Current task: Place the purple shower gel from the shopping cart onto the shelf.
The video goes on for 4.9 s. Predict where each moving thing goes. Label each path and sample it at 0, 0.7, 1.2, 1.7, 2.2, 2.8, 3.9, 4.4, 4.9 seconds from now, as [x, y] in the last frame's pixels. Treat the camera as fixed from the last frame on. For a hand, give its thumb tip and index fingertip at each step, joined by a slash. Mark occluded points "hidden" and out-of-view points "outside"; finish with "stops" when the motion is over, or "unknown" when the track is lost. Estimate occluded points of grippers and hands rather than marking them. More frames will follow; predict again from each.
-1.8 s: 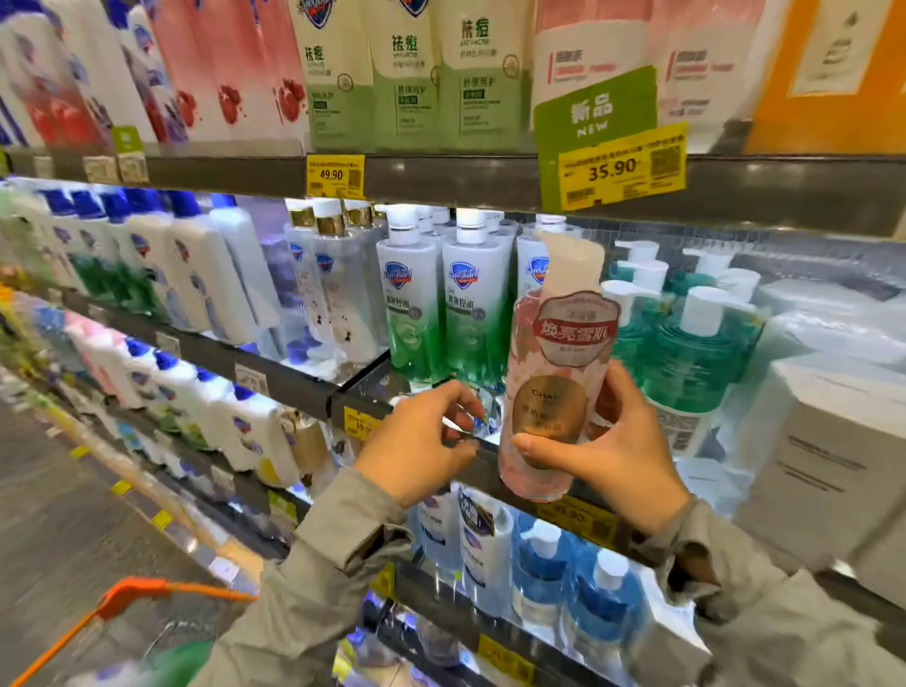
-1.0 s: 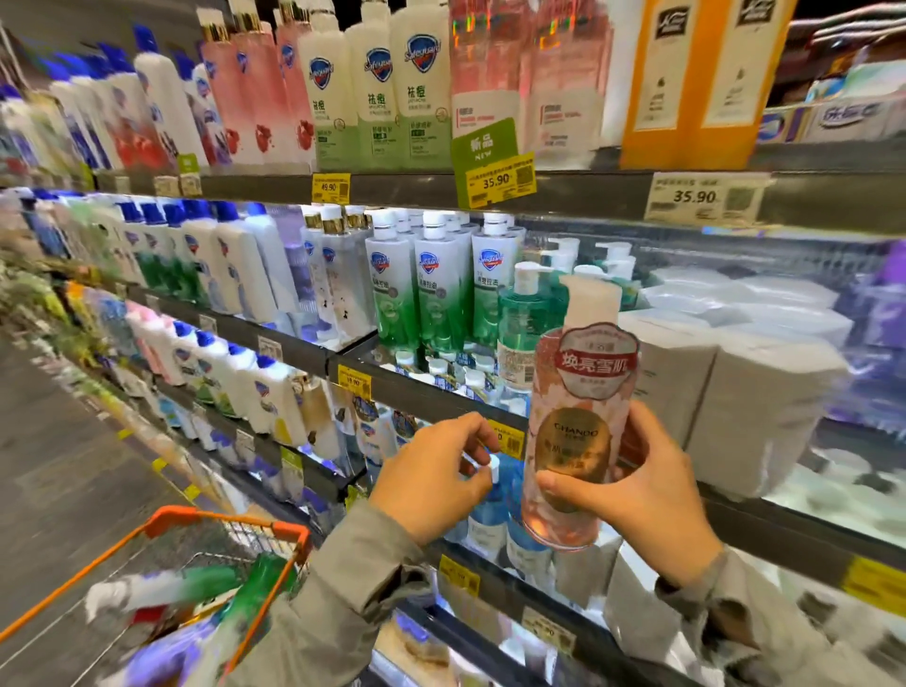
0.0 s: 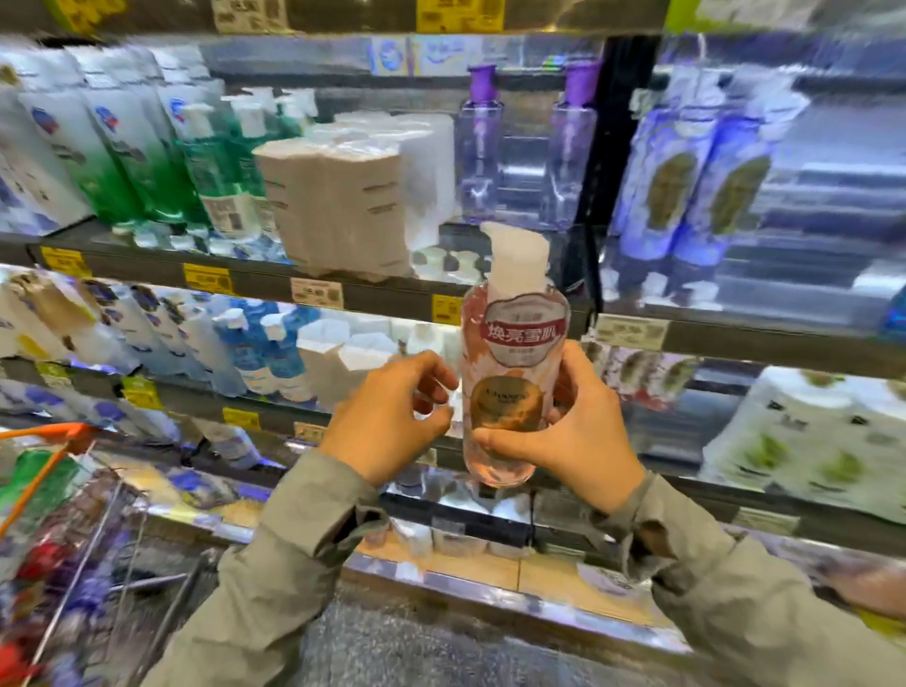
pink floral Chando pump bottle: [510, 375] [701, 425] [689, 425] [686, 417] [685, 401] [687, 392] hidden hidden hidden
left hand: [451, 408]/[454, 397] [654, 459]/[662, 443] [661, 483]/[661, 468] [658, 467]/[647, 441] [653, 458]/[639, 436] [649, 457]/[641, 438] [299, 500]/[276, 468] [70, 540]/[42, 522] outside
right hand: [475, 434]/[516, 351] [683, 467]/[707, 401] [671, 457]/[695, 413] [665, 445]/[692, 410] [667, 425]/[696, 390] [668, 415]/[708, 386] [338, 481]/[341, 446] [114, 491]/[120, 454] outside

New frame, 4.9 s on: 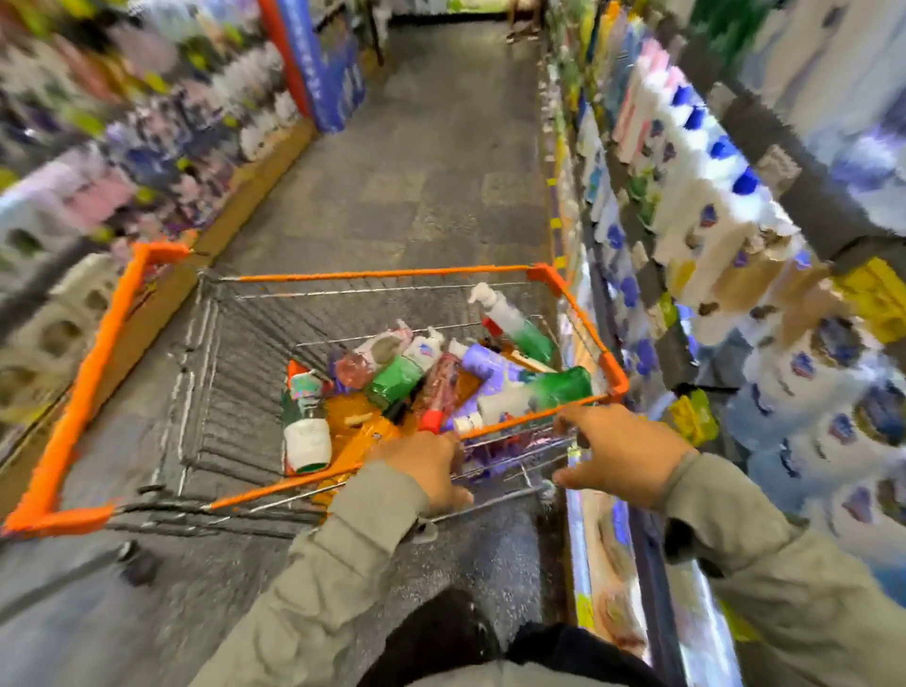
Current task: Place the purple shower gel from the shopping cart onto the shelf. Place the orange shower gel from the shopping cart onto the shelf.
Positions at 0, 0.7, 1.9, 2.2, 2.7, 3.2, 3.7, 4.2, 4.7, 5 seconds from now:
pink floral Chando pump bottle: [369, 357] [369, 357] [369, 357] [384, 352] [380, 355] [376, 353] [374, 346] [398, 355] [424, 336] [460, 298]
green and white Safeguard pump bottle: [405, 370] [405, 370] [405, 370] [404, 373] [403, 369] [402, 363] [404, 334] [431, 331] [464, 314] [514, 299]
left hand: [473, 494]/[454, 452] [375, 371]/[357, 360] [390, 365]/[365, 346] [391, 360]/[365, 352] [389, 360]/[363, 356] [387, 350]/[369, 356] [387, 348]/[371, 344] [413, 347]/[400, 359] [433, 341]/[419, 326] [478, 305]/[465, 290]
right hand: [544, 472]/[547, 418] [424, 361]/[432, 345] [401, 352]/[440, 347] [397, 353]/[441, 351] [395, 352]/[432, 350] [407, 349]/[425, 339] [408, 327]/[424, 307] [438, 321]/[454, 296] [469, 300]/[492, 271] [519, 280]/[546, 243]

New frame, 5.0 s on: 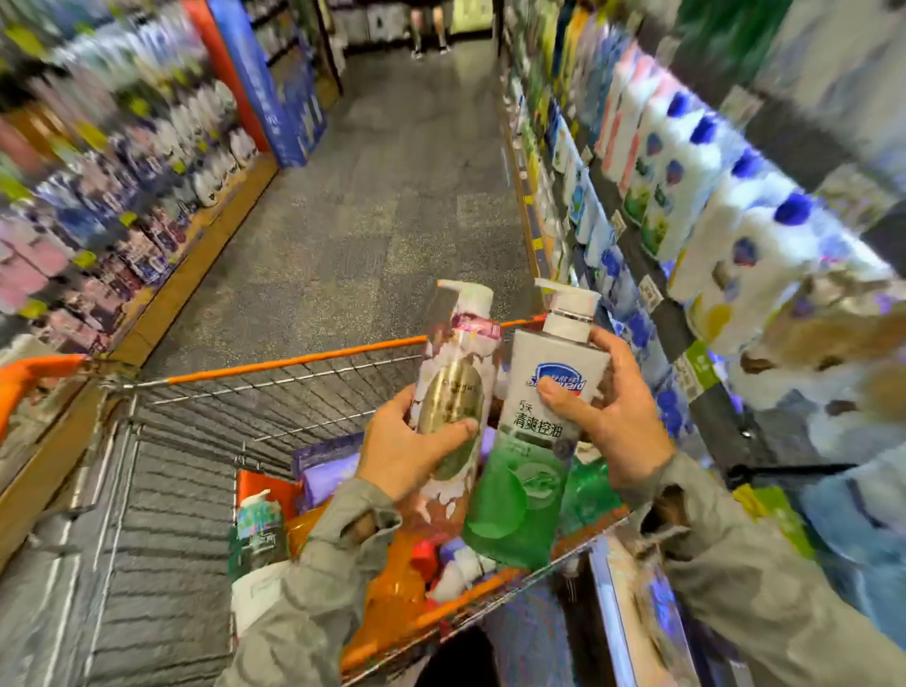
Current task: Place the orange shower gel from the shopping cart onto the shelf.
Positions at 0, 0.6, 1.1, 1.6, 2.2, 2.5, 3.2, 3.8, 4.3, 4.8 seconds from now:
pink floral Chando pump bottle: [450, 418] [761, 398] outside outside outside outside outside outside outside outside
green and white Safeguard pump bottle: [535, 443] outside hidden hidden hidden hidden hidden hidden hidden hidden
left hand: [477, 432]/[455, 402] [842, 431]/[770, 367] outside outside outside outside outside outside outside outside
right hand: [534, 392]/[567, 333] outside unknown

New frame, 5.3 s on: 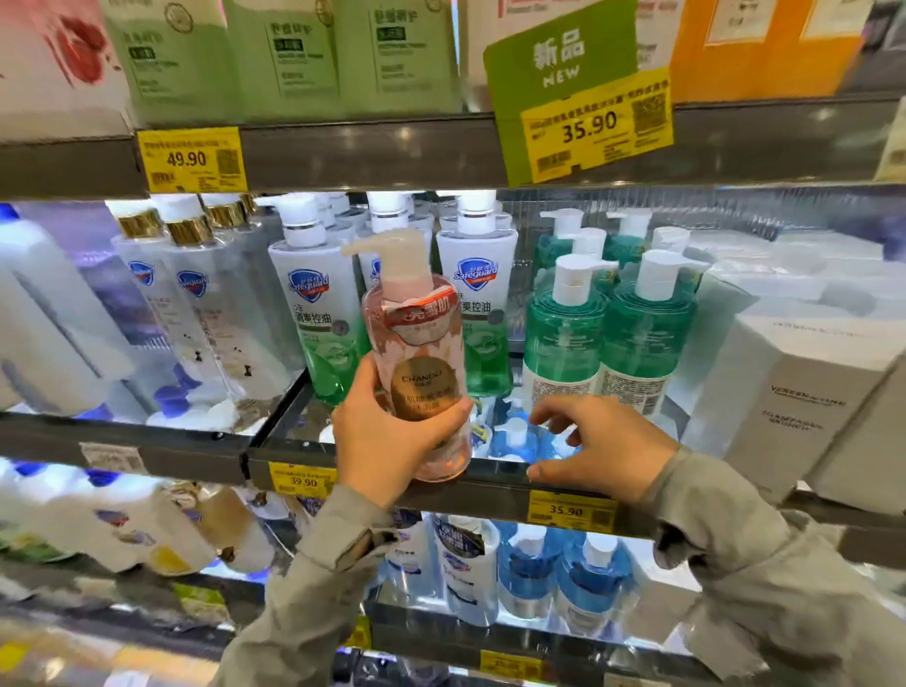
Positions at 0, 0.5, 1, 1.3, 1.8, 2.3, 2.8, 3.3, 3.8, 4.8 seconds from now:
pink floral Chando pump bottle: [419, 375] [522, 421] [682, 609] outside outside outside outside outside outside outside
left hand: [466, 409]/[420, 368] [577, 447]/[509, 398] [721, 607]/[633, 552] outside outside outside outside outside outside outside
right hand: [519, 469]/[523, 418] [588, 506]/[562, 446] [689, 624]/[633, 533] outside outside outside outside outside outside outside

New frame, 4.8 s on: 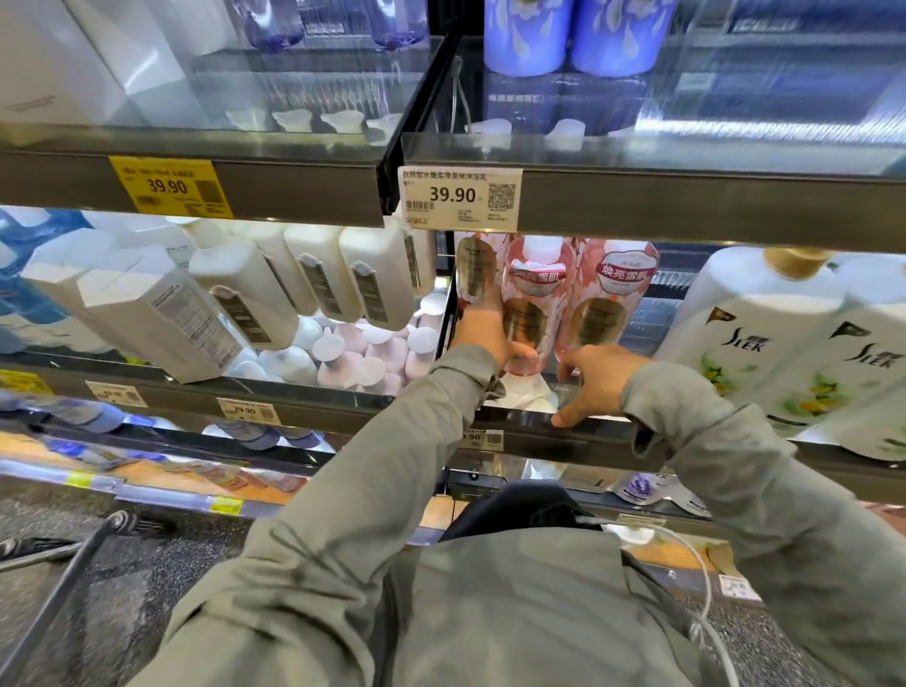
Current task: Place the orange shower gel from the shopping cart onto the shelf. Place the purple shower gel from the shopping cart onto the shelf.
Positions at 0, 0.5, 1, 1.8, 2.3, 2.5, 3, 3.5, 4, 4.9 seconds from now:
left hand: [534, 353]/[506, 289] [503, 372]/[480, 338] [392, 388]/[366, 364] outside outside outside outside outside outside outside
right hand: [549, 421]/[558, 377] [537, 389]/[550, 357] [434, 392]/[456, 370] outside outside outside outside outside outside outside

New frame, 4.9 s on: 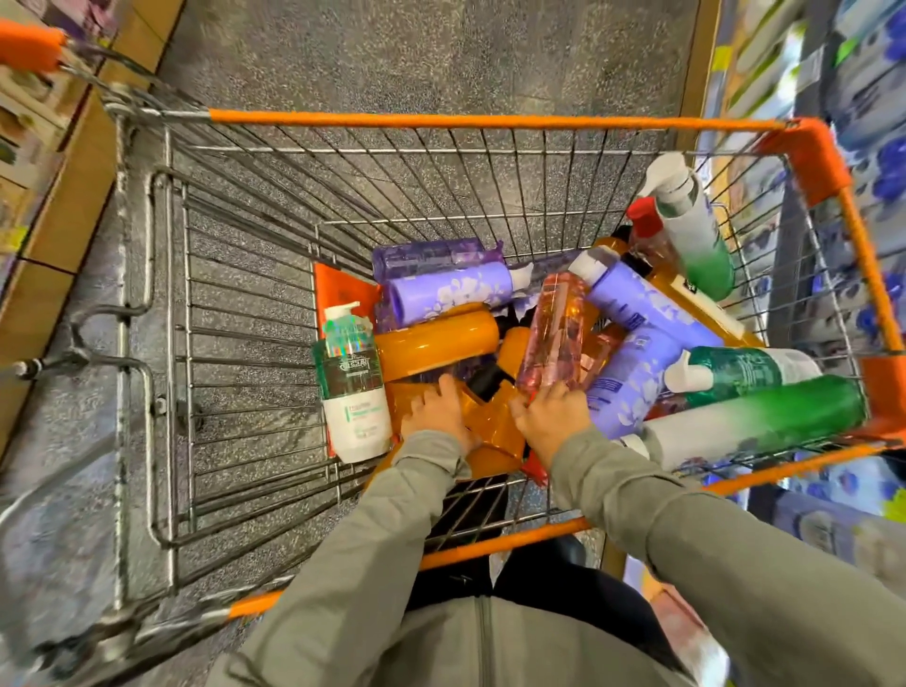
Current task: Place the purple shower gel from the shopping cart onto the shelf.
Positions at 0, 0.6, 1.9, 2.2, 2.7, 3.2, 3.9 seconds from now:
orange bottle with black pump: [436, 422] [447, 421] [475, 365] [521, 375] [854, 535] outside hidden
clear pink bottle with red pump: [552, 337] [555, 331] [591, 337] [642, 354] outside outside hidden
left hand: [480, 438]/[446, 379] [479, 441]/[444, 379] [519, 361]/[460, 290] [598, 374]/[528, 282] outside unknown
right hand: [545, 413]/[537, 422] [547, 412]/[522, 358] [638, 309]/[646, 270] [722, 358]/[744, 300] unknown

